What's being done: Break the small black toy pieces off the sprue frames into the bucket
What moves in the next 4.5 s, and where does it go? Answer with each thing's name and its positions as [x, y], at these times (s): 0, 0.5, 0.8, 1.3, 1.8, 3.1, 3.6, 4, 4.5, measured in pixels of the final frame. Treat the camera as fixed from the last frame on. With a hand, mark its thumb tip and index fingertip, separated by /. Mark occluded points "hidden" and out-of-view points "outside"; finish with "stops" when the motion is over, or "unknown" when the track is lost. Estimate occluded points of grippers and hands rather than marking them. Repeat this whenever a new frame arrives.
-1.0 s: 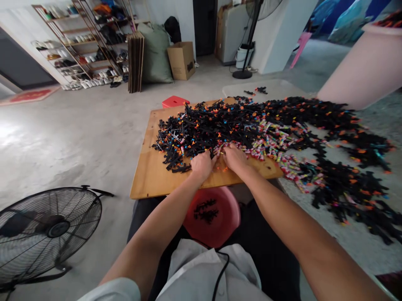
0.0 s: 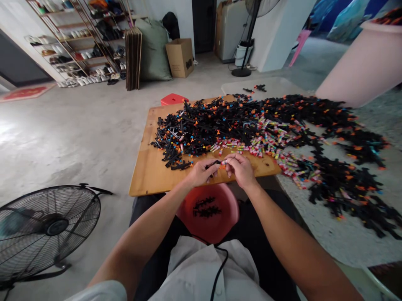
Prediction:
black plastic toy gun: hidden hidden [189, 162] [187, 165] [198, 161] [199, 174] hidden hidden hidden
small pink and white tube: hidden hidden hidden [239, 156] [209, 173] [213, 185] hidden hidden hidden
black plastic toy gun: hidden hidden hidden hidden hidden hidden [174, 159] [168, 158] [196, 158]
small pink and white tube: hidden hidden hidden hidden hidden hidden hidden [233, 154] [205, 172]
left hand: [220, 165]/[223, 165] [221, 173]/[224, 175] [198, 165]/[197, 164] [189, 164]/[190, 164] [195, 150]/[197, 153] [185, 157]/[188, 160] [177, 163]/[173, 156] [173, 152]/[174, 159] [190, 148]/[198, 147]
right hand: [226, 160]/[226, 161] [225, 163]/[224, 165] [222, 184]/[222, 188] [238, 159]/[238, 160] [209, 174]/[210, 173] [212, 185]/[212, 187] [229, 165]/[227, 167] [235, 157]/[236, 157] [203, 172]/[208, 172]

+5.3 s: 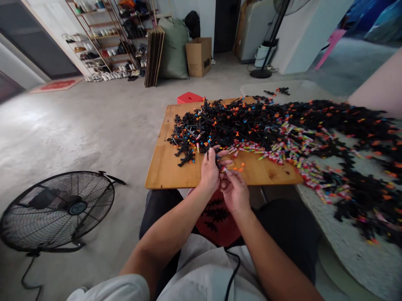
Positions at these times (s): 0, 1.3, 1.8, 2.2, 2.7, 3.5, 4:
black plastic toy gun: hidden hidden hidden hidden hidden [188, 154] [197, 164]
left hand: [212, 146]/[219, 147] [218, 155]/[231, 154] [227, 160]/[239, 167] [228, 166]/[242, 170] [228, 175]/[234, 174] [190, 160]/[185, 156] [200, 153]/[197, 157]
right hand: [227, 171]/[228, 173] [226, 172]/[228, 177] [231, 169]/[232, 173] [233, 171]/[233, 177] [230, 181]/[227, 181] [230, 173]/[235, 181] [230, 157]/[233, 160]

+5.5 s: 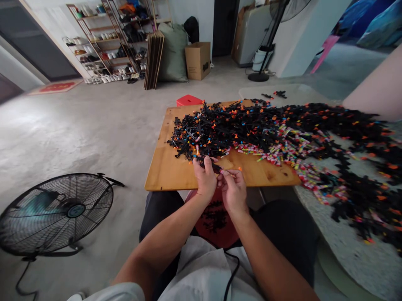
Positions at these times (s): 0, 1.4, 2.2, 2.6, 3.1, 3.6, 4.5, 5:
black plastic toy gun: hidden [188, 162] [204, 169] [206, 173] [207, 175] [214, 184] hidden hidden
small pink and white tube: hidden [239, 155] [220, 171] [220, 174] [220, 176] [223, 182] hidden hidden
left hand: [207, 154]/[208, 160] [189, 170]/[194, 160] [213, 172]/[213, 171] [215, 176]/[217, 178] [215, 179]/[216, 182] [220, 187]/[221, 188] [213, 158]/[211, 154] unknown
right hand: [224, 171]/[227, 173] [241, 157]/[241, 156] [223, 171]/[221, 171] [223, 173]/[221, 173] [222, 175]/[219, 175] [226, 181]/[224, 180] [260, 157]/[266, 155] [224, 173]/[222, 175]

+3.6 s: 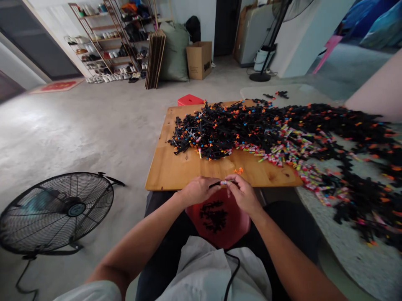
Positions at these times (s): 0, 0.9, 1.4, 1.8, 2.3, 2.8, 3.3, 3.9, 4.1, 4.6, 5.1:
black plastic toy gun: hidden [213, 153] [212, 156] [211, 159] [210, 163] [210, 164] [211, 186] hidden hidden hidden hidden
small pink and white tube: hidden hidden [226, 173] [217, 178] [218, 179] [215, 180] [225, 199] hidden hidden hidden hidden
black plastic toy gun: hidden hidden hidden hidden hidden hidden hidden hidden [232, 159] [229, 169] [229, 171]
small pink and white tube: hidden hidden hidden hidden hidden hidden hidden hidden [243, 156] [240, 168] [237, 171]
left hand: [221, 187]/[222, 188] [214, 159]/[212, 154] unknown
right hand: [227, 181]/[225, 181] [261, 158]/[268, 156] [225, 173]/[223, 175] [216, 179]/[213, 179] [217, 180]/[214, 181] [215, 182]/[211, 182] [224, 200]/[226, 208] [243, 158]/[244, 160] [241, 160]/[244, 163] [241, 169]/[241, 167] [239, 171]/[236, 168]

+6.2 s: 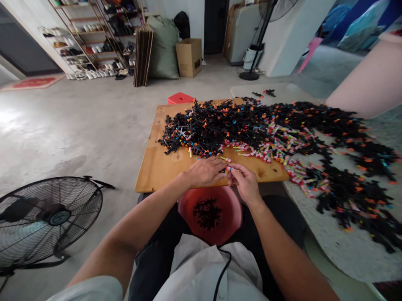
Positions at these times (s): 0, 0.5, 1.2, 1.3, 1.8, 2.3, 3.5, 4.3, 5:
black plastic toy gun: hidden hidden [212, 153] [212, 153] [205, 149] [215, 156] [210, 157] [209, 162] [207, 166]
small pink and white tube: hidden hidden hidden hidden [237, 157] [228, 161] [227, 163] [224, 168] [219, 176]
left hand: [227, 175]/[228, 168] [227, 180]/[226, 176] [211, 156]/[214, 147] [210, 156]/[215, 147] [208, 145]/[204, 150] [220, 158]/[214, 155] [219, 153]/[216, 156] [217, 157]/[215, 161] [215, 163]/[213, 167]
right hand: [231, 170]/[229, 167] [229, 175]/[226, 175] [235, 161]/[232, 161] [241, 155]/[238, 152] [237, 156]/[239, 156] [228, 161]/[227, 159] [230, 165]/[227, 162] [229, 169]/[225, 167] [222, 178]/[220, 177]

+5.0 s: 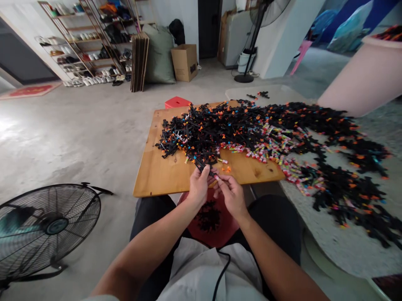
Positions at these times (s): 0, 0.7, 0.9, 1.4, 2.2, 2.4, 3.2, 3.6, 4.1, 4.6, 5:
black plastic toy gun: hidden hidden hidden [212, 158] [214, 176] [213, 176] [212, 184] hidden hidden hidden hidden
small pink and white tube: [223, 161] [223, 161] [222, 160] [229, 164] [223, 173] [223, 174] [220, 185] hidden hidden hidden hidden
black plastic toy gun: hidden hidden hidden [185, 163] [185, 163] [185, 163] [185, 163] [188, 164] [183, 167] [188, 165] [196, 162]
small pink and white tube: hidden hidden hidden hidden hidden hidden hidden hidden hidden [225, 159] [207, 173]
left hand: [211, 165]/[210, 168] [198, 164]/[203, 160] [196, 164]/[199, 158] [216, 164]/[214, 162] [220, 180]/[219, 178] [219, 180]/[219, 179] [218, 190]/[218, 189] [190, 167]/[190, 158] [188, 157]/[185, 158] [186, 152]/[185, 156] [194, 149]/[192, 155]
right hand: [219, 180]/[217, 179] [220, 188]/[220, 193] [225, 162]/[225, 163] [228, 162]/[229, 163] [225, 172]/[223, 172] [224, 172]/[222, 173] [221, 186]/[219, 187] [221, 197]/[223, 202] [237, 155]/[232, 150] [225, 165]/[225, 160] [209, 177]/[207, 172]

